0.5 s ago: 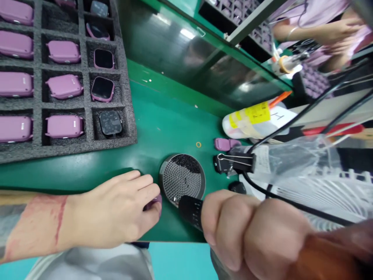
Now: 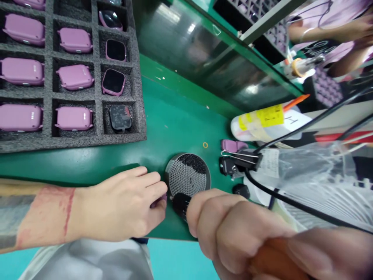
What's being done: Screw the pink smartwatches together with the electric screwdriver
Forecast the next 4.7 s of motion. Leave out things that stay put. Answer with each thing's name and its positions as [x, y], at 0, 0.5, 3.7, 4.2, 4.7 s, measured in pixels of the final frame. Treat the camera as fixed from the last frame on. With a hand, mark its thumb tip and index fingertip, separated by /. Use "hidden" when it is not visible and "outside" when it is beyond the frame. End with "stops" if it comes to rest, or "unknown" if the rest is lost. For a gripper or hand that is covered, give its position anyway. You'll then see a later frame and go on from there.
orange electric screwdriver: [268, 255] [299, 241] hidden hidden hidden
right hand: [200, 250]/[270, 259] outside/[252, 233] unknown

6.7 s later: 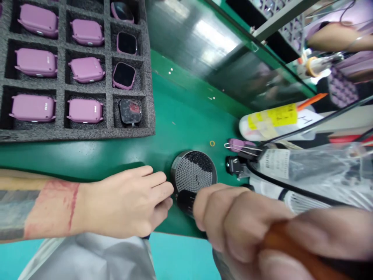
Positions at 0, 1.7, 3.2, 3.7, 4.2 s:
orange electric screwdriver: [274, 237] hidden hidden hidden [325, 228]
pink smartwatch: [162, 202] outside stops
pink smartwatch: [87, 32] [151, 136] [163, 197] [164, 200] [164, 203]
left hand: [165, 204]/[154, 204] [151, 137]/[149, 129] [162, 204]/[162, 204] [163, 206]/[154, 207] [160, 212]/[157, 212]
right hand: [284, 248]/[328, 246] [344, 222]/[371, 198] unknown

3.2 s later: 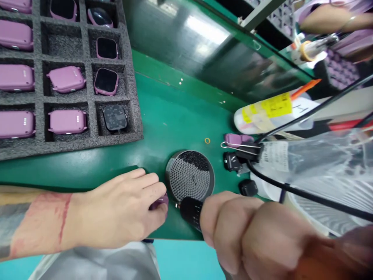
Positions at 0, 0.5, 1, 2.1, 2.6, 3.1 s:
orange electric screwdriver: hidden hidden [316, 233] [317, 245] [297, 243] [276, 242]
left hand: [159, 210]/[159, 210] [160, 211]/[150, 213] [158, 218]/[154, 218] [157, 207]/[161, 204] [161, 205]/[154, 207] [159, 207]/[155, 210]

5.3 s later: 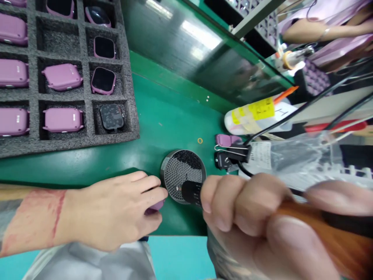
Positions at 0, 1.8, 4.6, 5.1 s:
orange electric screwdriver: [283, 218] [284, 227] hidden hidden
pink smartwatch: [155, 205] [157, 197] [62, 41] [62, 41]
pink smartwatch: [62, 76] [62, 76] [152, 198] [155, 199]
left hand: [145, 218]/[143, 217] [153, 204]/[151, 205] [151, 207]/[152, 208] [156, 206]/[150, 207]
right hand: [277, 216]/[324, 202] [349, 266]/[356, 228] unknown

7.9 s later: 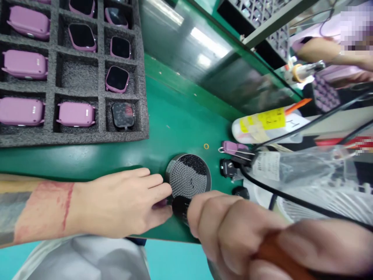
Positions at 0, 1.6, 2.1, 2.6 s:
orange electric screwdriver: [269, 250] hidden hidden [303, 232]
left hand: [159, 210]/[148, 213] [159, 208]/[152, 209] [162, 206]/[147, 210] [138, 238]/[145, 228]

